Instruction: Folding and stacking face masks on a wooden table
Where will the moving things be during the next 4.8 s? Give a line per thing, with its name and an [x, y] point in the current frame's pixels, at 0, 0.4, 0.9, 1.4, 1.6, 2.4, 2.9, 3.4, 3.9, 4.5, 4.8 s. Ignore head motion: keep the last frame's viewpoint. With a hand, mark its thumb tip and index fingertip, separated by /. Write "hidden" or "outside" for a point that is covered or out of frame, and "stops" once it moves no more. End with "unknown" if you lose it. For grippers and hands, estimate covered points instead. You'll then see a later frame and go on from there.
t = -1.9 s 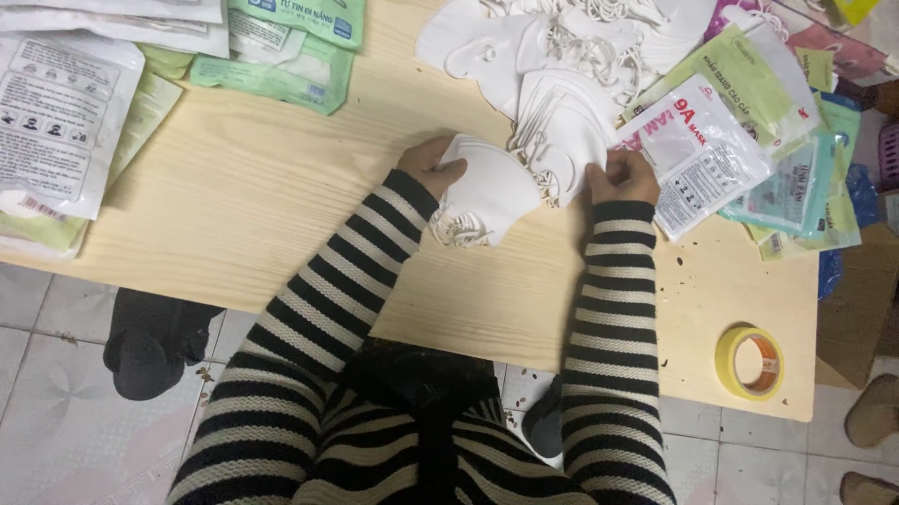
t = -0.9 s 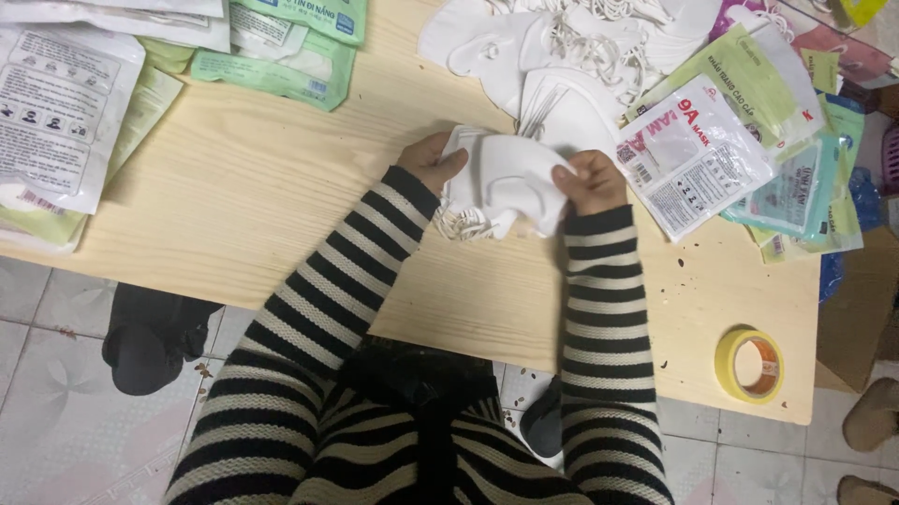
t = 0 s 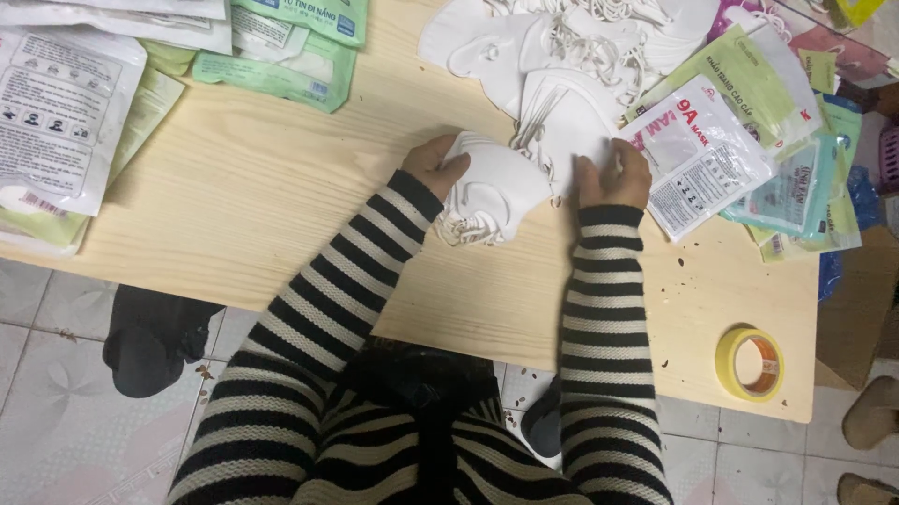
white face mask: [576, 133] [580, 138] [557, 167] [506, 193] [502, 200] [505, 184] [497, 183] hidden hidden hidden hidden
white face mask: hidden hidden hidden hidden [577, 137] [604, 138] [585, 186] [509, 188] stops
left hand: [470, 151]/[468, 131] [467, 160]/[480, 134] [470, 166]/[483, 158] [480, 163]/[473, 166] [482, 167]/[472, 178] [478, 156]/[480, 139] [469, 149]/[473, 152] [471, 146]/[479, 145] [470, 154]/[477, 143] [469, 153]/[472, 167] [467, 155]/[466, 172]
right hand: [584, 159]/[611, 145] [589, 163]/[618, 146] [586, 166]/[594, 162] [543, 168]/[551, 162] [575, 162]/[612, 139] [640, 151]/[650, 151] [601, 167]/[602, 160] [546, 171]/[553, 167] [542, 170]/[549, 169] [571, 165]/[620, 134] [588, 162]/[613, 142]

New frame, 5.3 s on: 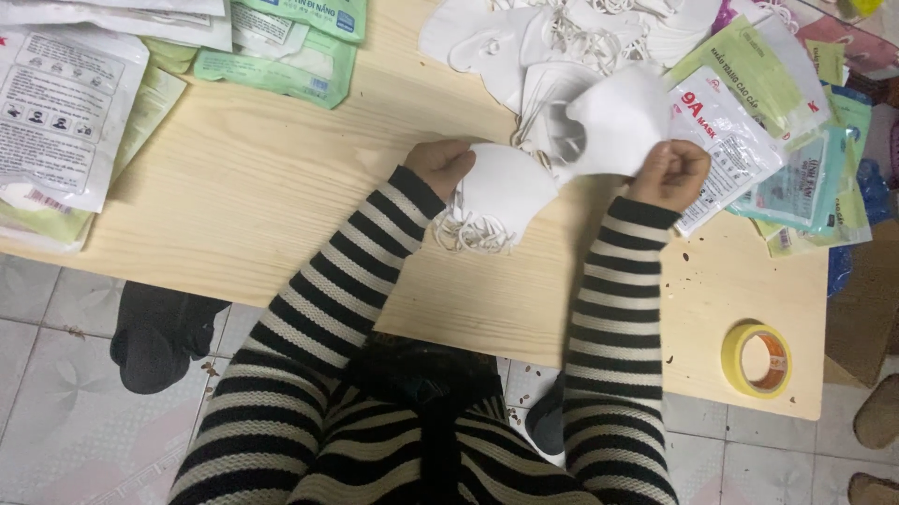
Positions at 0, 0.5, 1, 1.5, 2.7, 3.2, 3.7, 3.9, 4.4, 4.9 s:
white face mask: [615, 126] [515, 187] [510, 189] [508, 191] [492, 189] hidden hidden hidden hidden hidden
white face mask: hidden [573, 119] [573, 119] [573, 125] [576, 157] [512, 185] [515, 190] [513, 191] [500, 186] hidden
white face mask: hidden hidden hidden hidden hidden [571, 119] [571, 119] [570, 126] [579, 153] [509, 190]
right hand: [658, 143]/[660, 145] [553, 167]/[556, 165] [583, 152]/[599, 137] [569, 161]/[613, 130] [607, 147]/[617, 150] [540, 169]/[549, 172] [573, 159]/[608, 134] [585, 156]/[607, 142] [616, 157]/[627, 155] [545, 174]/[553, 175]

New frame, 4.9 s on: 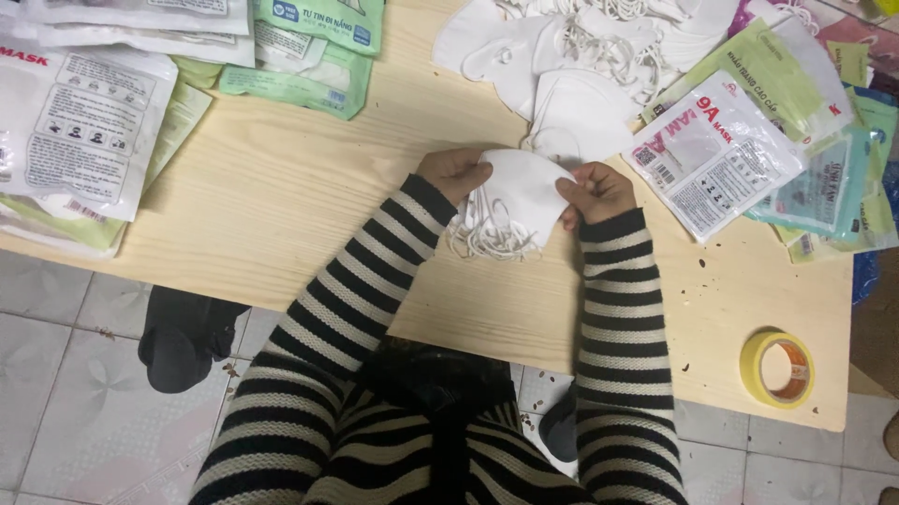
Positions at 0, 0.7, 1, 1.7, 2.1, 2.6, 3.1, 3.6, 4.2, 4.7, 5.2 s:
stack of white face masks: [511, 203] [515, 203] [516, 203] [516, 202] [516, 203] [500, 216] [512, 204] [522, 210] [495, 227] [495, 227] [495, 202]
white face mask: [584, 119] [581, 128] [631, 138] [527, 191] [531, 195] hidden hidden hidden hidden hidden hidden
white face mask: hidden hidden hidden [582, 111] [580, 117] [554, 180] [527, 195] [534, 201] hidden hidden hidden
white face mask: hidden hidden hidden hidden hidden [579, 103] [579, 103] [568, 107] [543, 191] [533, 189] [419, 112]
left hand: [491, 162]/[492, 156] [496, 166]/[500, 149] [492, 167]/[500, 161] [497, 165]/[493, 159] [500, 164]/[497, 150] [490, 172]/[494, 148] [496, 163]/[489, 177] [505, 169]/[497, 180] [496, 155]/[502, 154] [499, 161]/[511, 148] [395, 85]/[406, 87]
right hand: [559, 177]/[567, 179] [618, 143]/[629, 137] [679, 149]/[687, 153] [573, 160]/[582, 165] [602, 140]/[630, 124] [595, 167]/[598, 162] [566, 174]/[576, 172] [596, 111]/[614, 95] [582, 167]/[593, 160] [568, 168]/[580, 162] [505, 182]/[522, 137]

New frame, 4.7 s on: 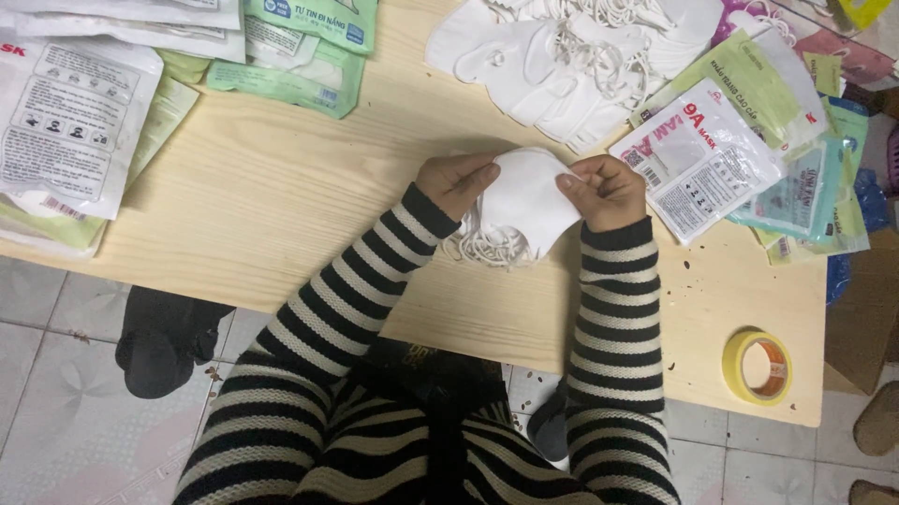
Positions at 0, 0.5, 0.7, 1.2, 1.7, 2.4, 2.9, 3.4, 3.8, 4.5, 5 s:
stack of white face masks: [492, 236] [487, 209] [482, 207] [559, 115] [551, 116] [563, 101] stops
white face mask: [525, 196] [412, 117] [417, 122] [491, 175] [497, 194] hidden hidden hidden hidden hidden hidden
white face mask: hidden hidden hidden hidden [564, 118] [509, 204] [508, 196] [513, 196] [494, 185] hidden hidden
white face mask: hidden hidden hidden hidden hidden [602, 118] [602, 118] [589, 123] [579, 169] [505, 198] [514, 197]
left hand: [492, 168]/[504, 155] [388, 90]/[398, 92] [390, 92]/[399, 101] [454, 127]/[455, 121] [475, 150]/[480, 141] [485, 155]/[497, 154] [486, 158]/[489, 147] [485, 161]/[488, 153] [474, 147]/[477, 138] [483, 161]/[490, 151] [488, 162]/[496, 151]
right hand: [559, 175]/[570, 169] [498, 189]/[513, 144] [484, 206]/[500, 153] [572, 130]/[605, 82] [574, 124]/[587, 87] [515, 180]/[526, 175] [549, 150]/[552, 148] [598, 125]/[627, 97] [594, 154]/[611, 145] [525, 178]/[535, 174] [604, 135]/[644, 105]

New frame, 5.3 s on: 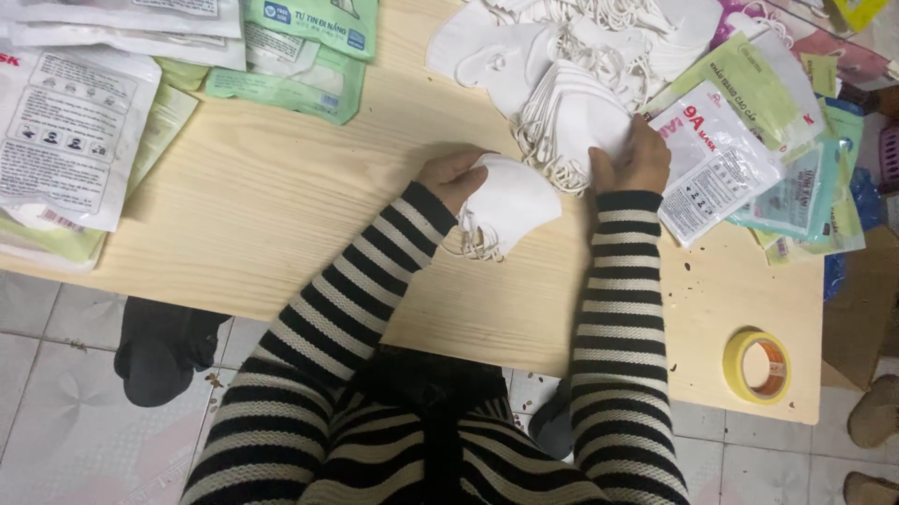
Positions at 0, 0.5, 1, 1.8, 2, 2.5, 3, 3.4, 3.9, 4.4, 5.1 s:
white face mask: [587, 132] [602, 140] [516, 189] [513, 195] [512, 197] [511, 195] [506, 189] hidden hidden hidden hidden
white face mask: hidden hidden [589, 126] [589, 126] [589, 126] [586, 133] [591, 149] [513, 186] [505, 184] stops
left hand: [487, 168]/[492, 149] [472, 157]/[474, 139] [477, 154]/[485, 139] [481, 162]/[488, 147] [484, 164]/[488, 150] [481, 161]/[485, 145] [475, 154]/[476, 139] [473, 153]/[475, 135] [472, 143]/[474, 135] [482, 157]/[477, 137] [480, 158]/[474, 138]
right hand: [595, 154]/[638, 118] [649, 143]/[659, 144] [549, 174]/[554, 172] [603, 144]/[614, 140] [593, 150]/[641, 116] [605, 145]/[631, 129] [630, 143]/[647, 143] [544, 166]/[554, 163] [539, 169]/[546, 169] [580, 147]/[591, 144] [620, 148]/[628, 145]

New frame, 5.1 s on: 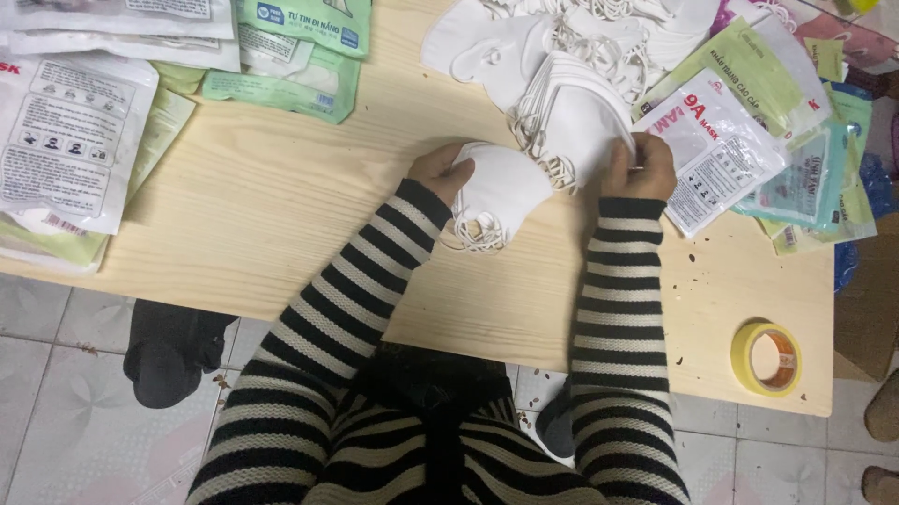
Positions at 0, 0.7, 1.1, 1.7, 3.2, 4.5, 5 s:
white face mask: [587, 126] [516, 180] [509, 182] [514, 191] hidden hidden hidden
white face mask: hidden hidden hidden hidden hidden [581, 156] [587, 187]
left hand: [478, 157]/[473, 136] [474, 150]/[475, 138] [479, 153]/[482, 140] [483, 159]/[478, 139] [476, 177]/[472, 150] [457, 158]/[459, 136] [467, 156]/[471, 135]
right hand: [621, 143]/[630, 140] [545, 167]/[550, 167] [538, 169]/[543, 169] [582, 154]/[629, 121] [493, 92]/[489, 82] [580, 165]/[618, 126] [612, 161]/[626, 148]

